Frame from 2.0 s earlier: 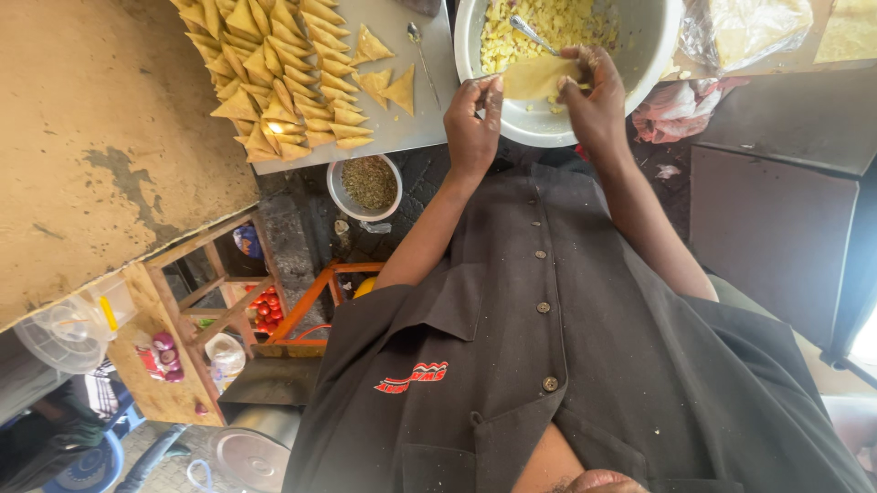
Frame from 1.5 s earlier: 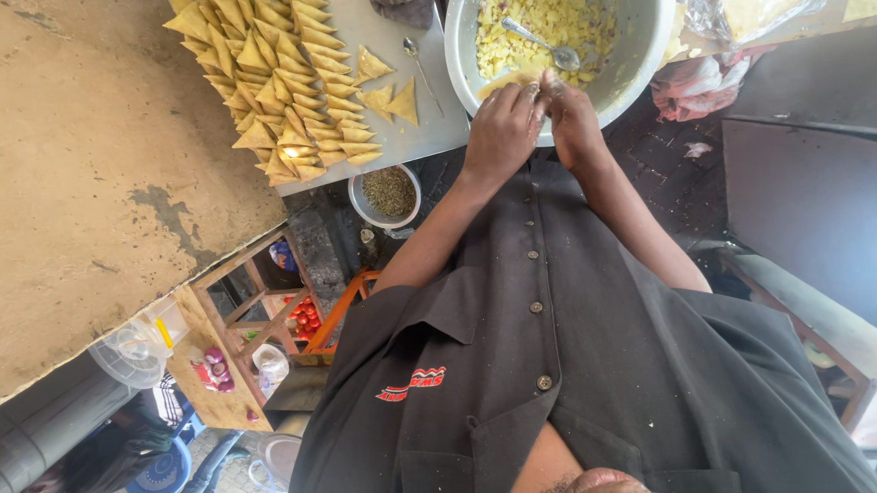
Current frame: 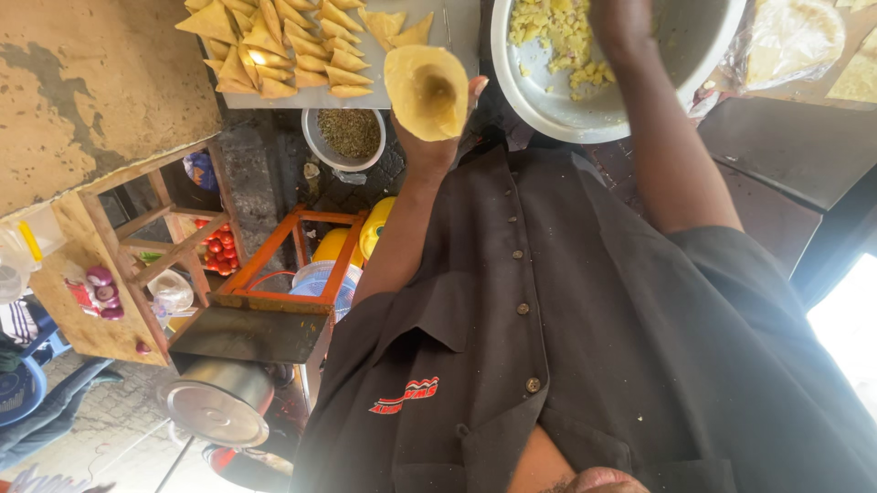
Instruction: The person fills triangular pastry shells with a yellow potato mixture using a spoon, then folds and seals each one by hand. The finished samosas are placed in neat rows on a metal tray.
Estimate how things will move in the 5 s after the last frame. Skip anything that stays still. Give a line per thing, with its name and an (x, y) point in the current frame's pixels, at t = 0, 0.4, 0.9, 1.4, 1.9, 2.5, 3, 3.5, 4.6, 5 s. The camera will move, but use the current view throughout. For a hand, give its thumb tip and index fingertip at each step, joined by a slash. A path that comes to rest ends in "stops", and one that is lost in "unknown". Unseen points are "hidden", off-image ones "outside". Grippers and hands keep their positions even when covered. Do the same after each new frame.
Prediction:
triangular pastry shell: (426, 92) (430, 91) (442, 101) (486, 73) (583, 59) (474, 62) (481, 69) (542, 61) (626, 71) (626, 87)
metal filling spoon: hidden hidden (540, 49) (575, 74) (612, 75) (573, 11) (559, 65) (637, 57) (660, 88) (657, 109)
left hand: (481, 85)/(453, 73) (483, 84)/(453, 69) (492, 100)/(464, 83) (511, 87)/(490, 53) (609, 89)/(598, 34) (506, 76)/(489, 47) (515, 83)/(492, 48) (553, 87)/(549, 47) (647, 113)/(646, 55) (653, 111)/(660, 60)
right hand: outside/(603, 2) (618, 79)/(611, 69) (560, 84)/(556, 55) (607, 111)/(592, 99) (669, 141)/(646, 98) (596, 63)/(586, 21) (576, 79)/(564, 87) (662, 105)/(652, 67) (725, 147)/(705, 112) (730, 146)/(710, 122)

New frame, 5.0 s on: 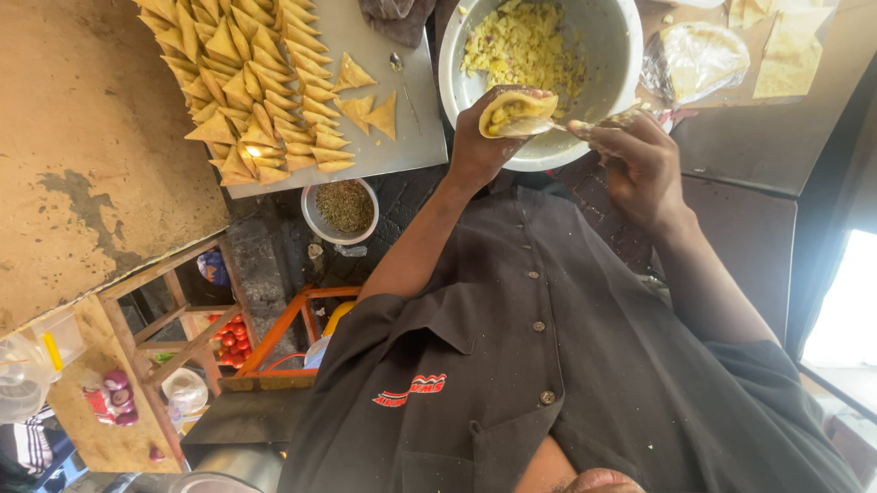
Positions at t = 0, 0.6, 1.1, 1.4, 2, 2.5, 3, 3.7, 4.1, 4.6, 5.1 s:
triangular pastry shell: (517, 112) (530, 97) (495, 59) (496, 39) (524, 16) (509, 31) (506, 51) (533, 35) (609, 55) (586, 87) (560, 77)
metal filling spoon: (552, 126) (564, 114) (587, 90) hidden hidden hidden hidden hidden hidden hidden hidden
left hand: (543, 127)/(535, 88) (547, 121)/(539, 80) (526, 89)/(515, 59) (527, 65)/(511, 26) (538, 64)/(513, 6) (524, 63)/(516, 21) (518, 51)/(527, 33) (542, 34)/(544, 8) (621, 64)/(616, 33) (603, 91)/(588, 67) (579, 82)/(555, 61)
right hand: (609, 141)/(582, 124) (619, 128)/(593, 112) (614, 95)/(595, 94) (537, 105)/(531, 88) (529, 44)/(523, 29) (521, 25)/outside (517, 3)/outside (573, 62)/(583, 32) (640, 72)/(637, 64) (670, 7)/outside outside

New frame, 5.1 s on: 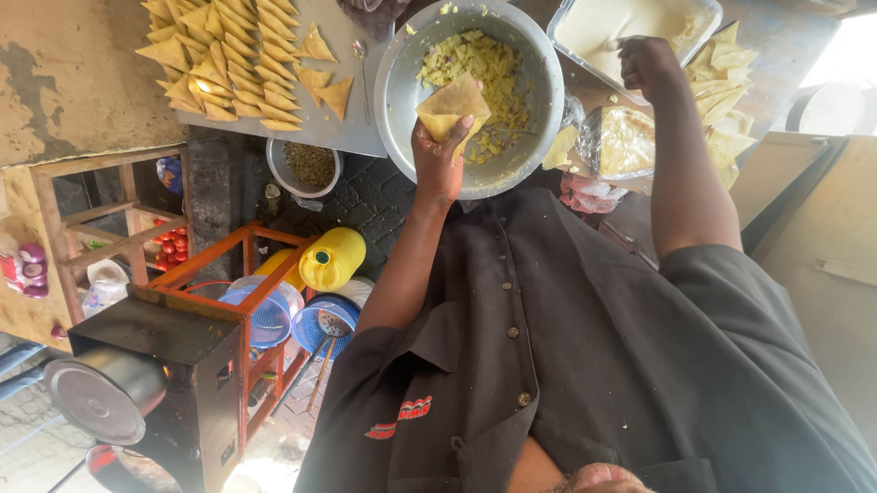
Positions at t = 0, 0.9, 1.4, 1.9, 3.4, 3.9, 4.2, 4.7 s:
triangular pastry shell: (454, 110) (452, 94) (441, 97) (439, 95) (420, 98) (431, 108) (426, 112) (447, 118)
left hand: (468, 120)/(454, 92) (406, 131)/(423, 94) (405, 140)/(425, 84) (417, 136)/(428, 102) (410, 134)/(416, 101) (395, 130)/(406, 92) (392, 125)/(418, 93) (416, 137)/(447, 92)
right hand: (625, 50)/(623, 43) (456, 175)/(448, 130) (490, 118)/(470, 84) (433, 163)/(417, 105) (385, 111)/(395, 74) (421, 132)/(431, 78) (405, 146)/(413, 96) (419, 162)/(399, 134)

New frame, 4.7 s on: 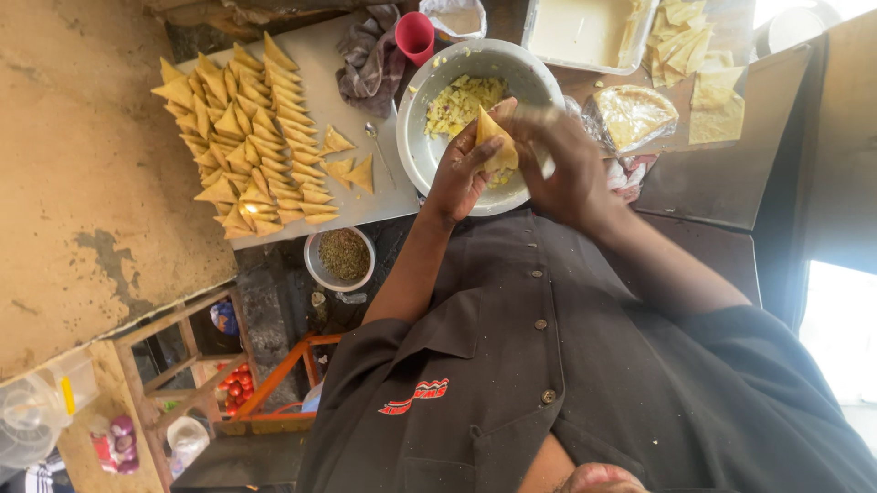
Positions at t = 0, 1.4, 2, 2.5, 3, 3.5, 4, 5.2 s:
triangular pastry shell: (495, 141) (424, 157) (377, 246) (327, 231) (335, 213) stops
left hand: (498, 138)/(505, 102) (410, 176)/(404, 146) (360, 254)/(351, 241) (310, 229)/(299, 225) (345, 182)/(315, 187) (342, 173)/(310, 178) (517, 147)/(527, 149) (405, 252)/(393, 240)
right hand: (518, 145)/(505, 117) (440, 164)/(436, 134) (361, 232)/(353, 207) (381, 226)/(343, 204) (511, 208)/(493, 180) (682, 84)/(683, 87) unknown

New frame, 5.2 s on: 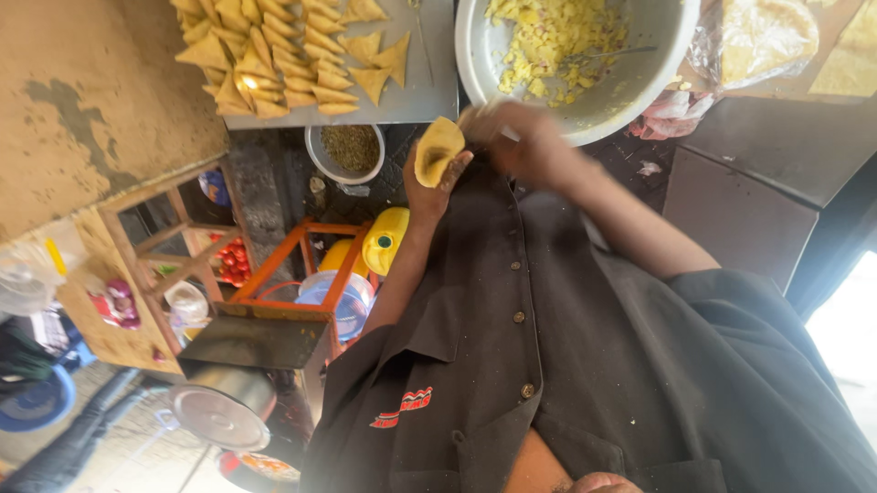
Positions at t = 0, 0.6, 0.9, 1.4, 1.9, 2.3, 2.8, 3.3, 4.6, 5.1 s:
triangular pastry shell: (438, 151) (373, 124) (379, 126) (404, 115) (531, 80) (560, 56) (470, 37) (427, 77) (570, 55) (574, 64)
metal filling spoon: (608, 53) (547, 58) (523, 60) (523, 97) (556, 84) (583, 103) (565, 63) (558, 68) (621, 98) (612, 89)
left hand: (461, 156)/(447, 137) (423, 114)/(378, 98) (424, 118)/(383, 99) (436, 120)/(406, 103) (556, 104)/(537, 66) (583, 93)/(567, 40) (510, 73)/(480, 28) (470, 92)/(437, 63) (585, 84)/(583, 29) (590, 96)/(586, 38)
right hand: (500, 135)/(487, 124) (563, 90)/(549, 74) (552, 84)/(537, 62) (544, 105)/(535, 111) (605, 123)/(585, 89) (626, 144)/(602, 112) (595, 85)/(576, 65) (580, 82)/(564, 66) (660, 127)/(637, 100) (657, 120)/(640, 97)

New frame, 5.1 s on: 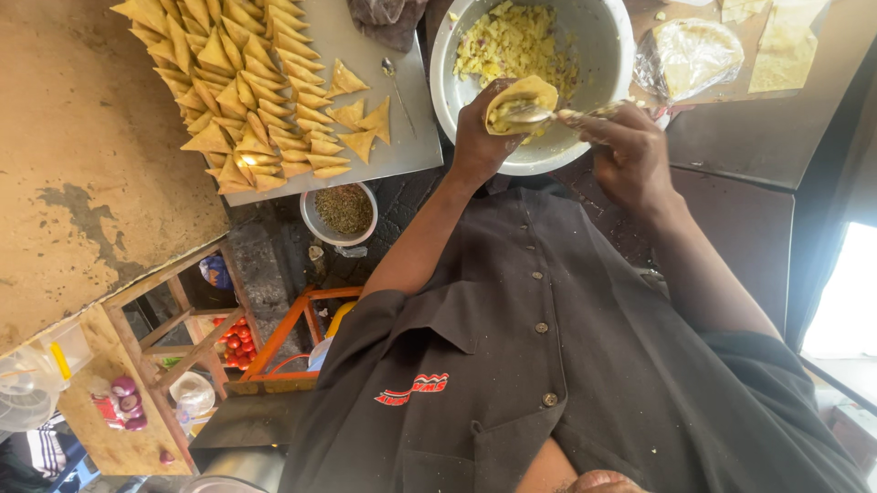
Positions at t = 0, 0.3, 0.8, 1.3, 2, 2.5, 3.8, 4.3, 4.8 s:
triangular pastry shell: (521, 105) (516, 106) (511, 116) (506, 105) (517, 110) (506, 111) (515, 46) (510, 56) (499, 53)
metal filling spoon: (551, 116) (541, 121) (566, 103) (563, 113) (548, 118) (540, 122) hidden hidden hidden
left hand: (539, 128)/(526, 85) (536, 128)/(523, 88) (528, 130)/(522, 94) (527, 123)/(512, 84) (537, 132)/(525, 88) (524, 124)/(515, 89) (524, 107)/(512, 43) (525, 96)/(515, 55) (507, 82)/(506, 47)
right hand: (596, 137)/(576, 120) (591, 139)/(572, 123) (614, 128)/(593, 106) (597, 146)/(576, 128) (595, 135)/(574, 121) (591, 131)/(568, 123) (517, 99)/(506, 80) (516, 72)/(502, 54) (504, 81)/(495, 60)

